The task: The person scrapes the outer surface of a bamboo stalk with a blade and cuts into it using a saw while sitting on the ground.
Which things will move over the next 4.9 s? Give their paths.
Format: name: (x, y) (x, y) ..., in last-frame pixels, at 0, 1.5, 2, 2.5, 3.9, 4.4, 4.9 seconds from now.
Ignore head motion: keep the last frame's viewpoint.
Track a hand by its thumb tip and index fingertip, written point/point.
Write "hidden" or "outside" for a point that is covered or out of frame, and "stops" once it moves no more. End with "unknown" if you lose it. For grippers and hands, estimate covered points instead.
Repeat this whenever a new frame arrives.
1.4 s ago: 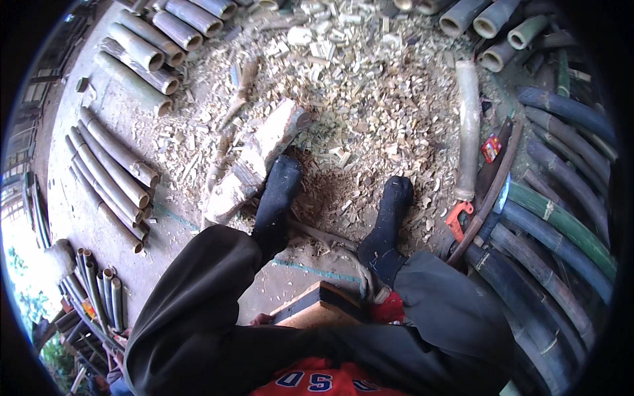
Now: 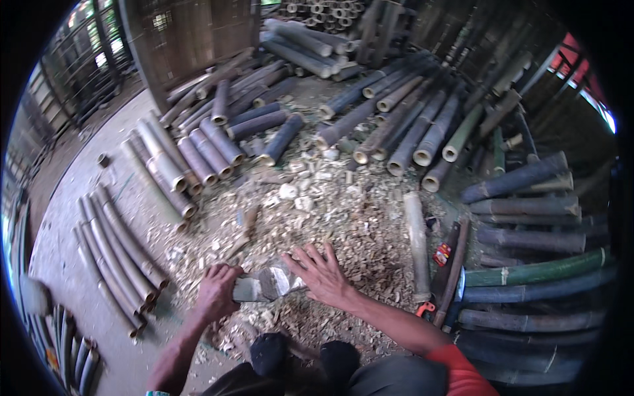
long green bamboo pole: (464, 132) (464, 132) (464, 132) (461, 134) (452, 189) (396, 223) (372, 246)
wooden support block: (266, 284) (298, 254) (285, 253) (282, 252) (292, 253) stops
left hand: (239, 299)/(242, 270) (272, 278)/(286, 277) (336, 252)/(326, 231) (336, 258)/(323, 234) (379, 278)/(365, 263) (263, 347)/(257, 326) (220, 373)/(208, 359)
right hand: (309, 286)/(288, 253) (356, 262)/(361, 246) (456, 195)/(457, 198) (452, 161)/(460, 161) (364, 295)/(379, 292) (398, 258)/(395, 258) (406, 204)/(407, 203)

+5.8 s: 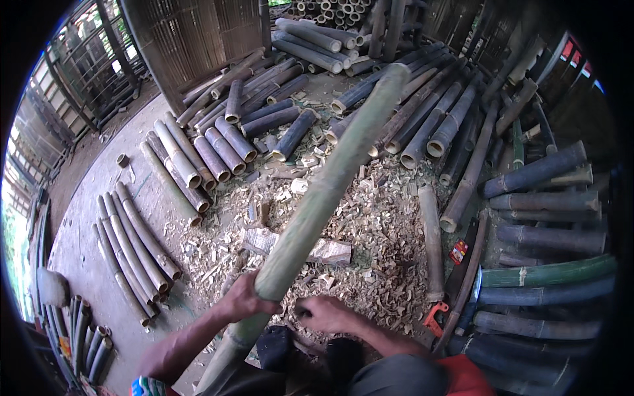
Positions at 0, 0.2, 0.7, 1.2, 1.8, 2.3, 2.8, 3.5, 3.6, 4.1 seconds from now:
long green bamboo pole: (305, 228) (288, 210) (275, 203) (281, 199) (266, 213) (281, 223) (280, 237) (276, 230) (281, 235) (318, 202)
thin brown bamboo measuring stick: (470, 277) (470, 277) (470, 277) (470, 277) (470, 277) (470, 277) (470, 277) (470, 277) (470, 277) (467, 296)
wooden support block: (302, 247) (308, 247) (309, 252) (309, 252) (302, 252) (287, 242) (292, 238) (290, 228) stops
dark purplish bamboo pole: (349, 123) (349, 123) (367, 112) (367, 110) (398, 90) stops
left hand: (281, 310)/(272, 281) (254, 320)/(244, 290) (235, 345)/(217, 320) (241, 343)/(225, 322) (241, 346)/(225, 325) (252, 341)/(238, 316) (241, 339)/(239, 321) (235, 338)/(211, 314) (237, 338)/(213, 314) (220, 308)/(206, 293)
right hand: (301, 314)/(301, 298) (331, 268)/(343, 240) (356, 154)/(352, 148) (354, 149)/(345, 137) (321, 251)/(328, 219) (306, 265)/(320, 239) (307, 264)/(319, 238) (347, 262)/(363, 245) (405, 287)/(420, 277) (444, 319)/(453, 314)

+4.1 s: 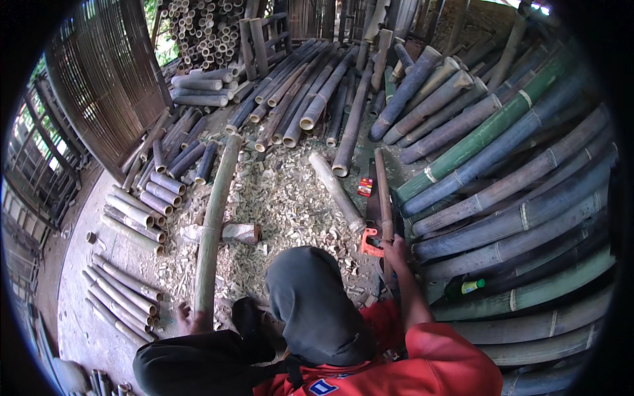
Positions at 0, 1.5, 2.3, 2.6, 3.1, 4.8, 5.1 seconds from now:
thin brown bamboo measuring stick: (385, 213) (171, 221) (177, 151) (228, 164) (233, 174) (188, 240) (190, 238)
small knife with dark handle: hidden (390, 212) (390, 212) (390, 212) (390, 212) (405, 228) (405, 217)
left hand: (201, 309)/(188, 304) (192, 288)/(184, 278) (156, 218)/(154, 208) (192, 213)/(188, 204) (182, 218)/(179, 209) (204, 313)/(198, 313) (203, 314)/(197, 314)
right hand: (385, 245)/(394, 239) (403, 351)/(405, 346) (413, 352)/(417, 347) (412, 377)/(410, 381) outside (402, 238)/(413, 232) (405, 237)/(413, 233)

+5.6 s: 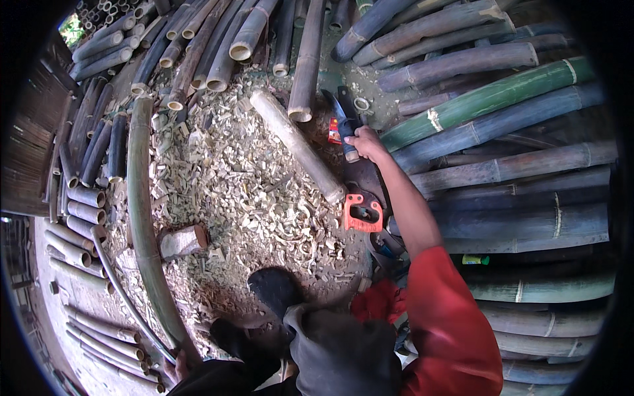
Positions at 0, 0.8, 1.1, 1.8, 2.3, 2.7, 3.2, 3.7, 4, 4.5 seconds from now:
long green bamboo pole: (145, 243) (147, 248) (153, 238) (148, 257) (154, 254) (154, 254) (154, 251) (153, 255) (156, 273) (156, 281)
thin brown bamboo measuring stick: (127, 297) (129, 295) (136, 292) (119, 279) (118, 188) (125, 169) (124, 190) (129, 202) (129, 210) (132, 218)
broad machete with wrapped handle: hidden hidden hidden (383, 154) (273, 216) (268, 218) (177, 183) (170, 219) (156, 235) (159, 230)
small knife with dark handle: (344, 124) (331, 110) (333, 117) (337, 137) stops
left hand: (180, 351)/(175, 351) (185, 348)/(179, 350) (191, 353)/(184, 354) (172, 341)/(167, 335) (135, 236)/(133, 241) (137, 204)/(134, 210) (147, 244)/(140, 249) (170, 274)/(148, 277) (157, 289)/(151, 289) (177, 297)/(153, 287)
right hand: (346, 138)/(352, 143) (332, 129)/(334, 116) (321, 119)/(328, 107) (388, 176)/(382, 161) (286, 241)/(289, 212) (279, 240)/(278, 215) (180, 187)/(178, 186) (176, 224)/(183, 220) (164, 235)/(168, 228) (172, 231)/(179, 224)

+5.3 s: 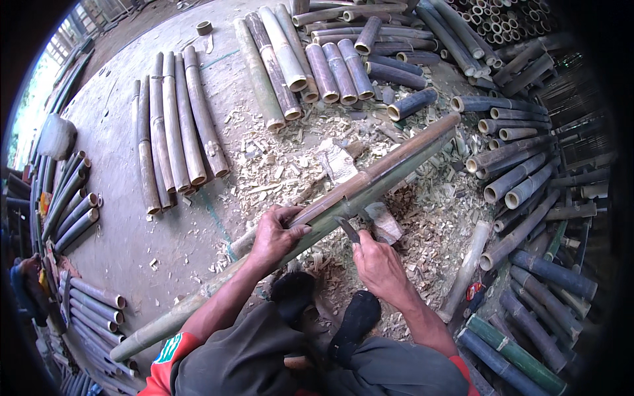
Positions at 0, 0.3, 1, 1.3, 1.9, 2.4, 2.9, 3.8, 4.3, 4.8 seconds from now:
long green bamboo pole: (317, 230) (315, 233) (344, 215) (344, 215) (334, 180) (375, 155) (369, 164) (369, 164) (342, 209) (361, 198)
thin brown bamboo measuring stick: (362, 180) (360, 183) (366, 176) (448, 199) (492, 268) (493, 264) (482, 212) (253, 220) (251, 236) (258, 232)
broad machete with wrapped handle: (351, 233) (347, 230) (415, 252) (420, 270) (420, 270) (420, 270) (422, 264) (423, 257) (421, 267) (385, 241)
left hand: (310, 229)/(301, 210) (310, 230)/(302, 211) (320, 226)/(324, 228) (354, 292)/(353, 257) (233, 297)/(224, 258) (406, 186)/(394, 157) (448, 213)/(443, 162) (242, 248)/(228, 217) (233, 264)/(222, 238) (242, 263)/(230, 235)
right hand: (356, 246)/(361, 243) (353, 243)/(358, 239) (413, 262)/(427, 253) (401, 238)/(401, 217) (448, 288)/(452, 277) (455, 285)/(451, 274) (422, 268)/(421, 260) (416, 280)/(431, 266) (414, 277)/(419, 272) (380, 259)/(377, 254)

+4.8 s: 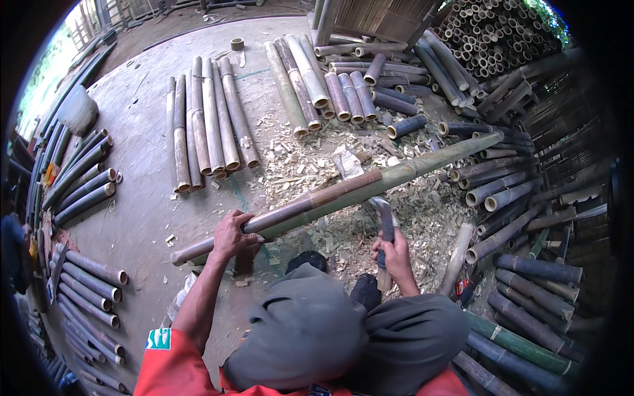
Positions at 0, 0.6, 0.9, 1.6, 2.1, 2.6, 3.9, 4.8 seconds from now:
long green bamboo pole: (367, 190) (373, 189) (370, 189) (368, 190) (360, 189) (359, 196) (361, 196) (412, 175)
thin brown bamboo measuring stick: (279, 215) (285, 220) (283, 218) (283, 214) (275, 214) (276, 214) (281, 215) (374, 182)
broad machete with wrapped handle: (385, 228) (375, 222) (371, 215) (381, 222) (382, 238) (319, 223) (385, 231) (400, 286)
left hand: (262, 242)/(254, 217) (262, 244)/(250, 223) (260, 244)/(251, 219) (259, 243)/(251, 220) (256, 246)/(246, 224) (253, 242)/(247, 223) (262, 236)/(256, 217) (343, 198)/(373, 151)
right hand: (383, 237)/(380, 234) (377, 236)/(378, 234) (373, 227)/(376, 227) (377, 239)/(380, 235) (384, 240)/(378, 238) (322, 232)/(326, 232) (388, 240)/(392, 237) (468, 250)/(474, 226)

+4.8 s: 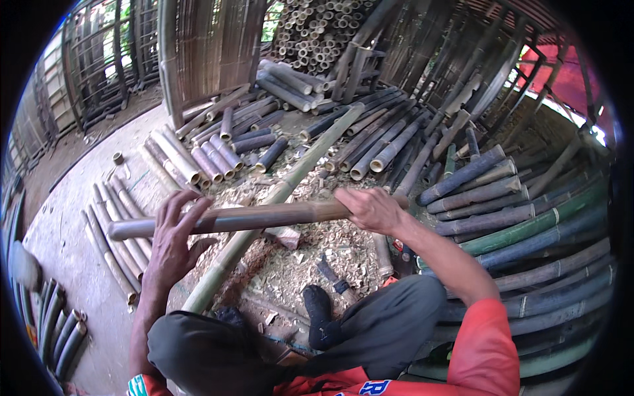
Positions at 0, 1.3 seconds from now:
thin brown bamboo measuring stick: (260, 216) (392, 184)
left hand: (211, 241)/(206, 200) (196, 317)/(185, 303)
right hand: (350, 215)/(340, 195) (419, 309)/(420, 312)

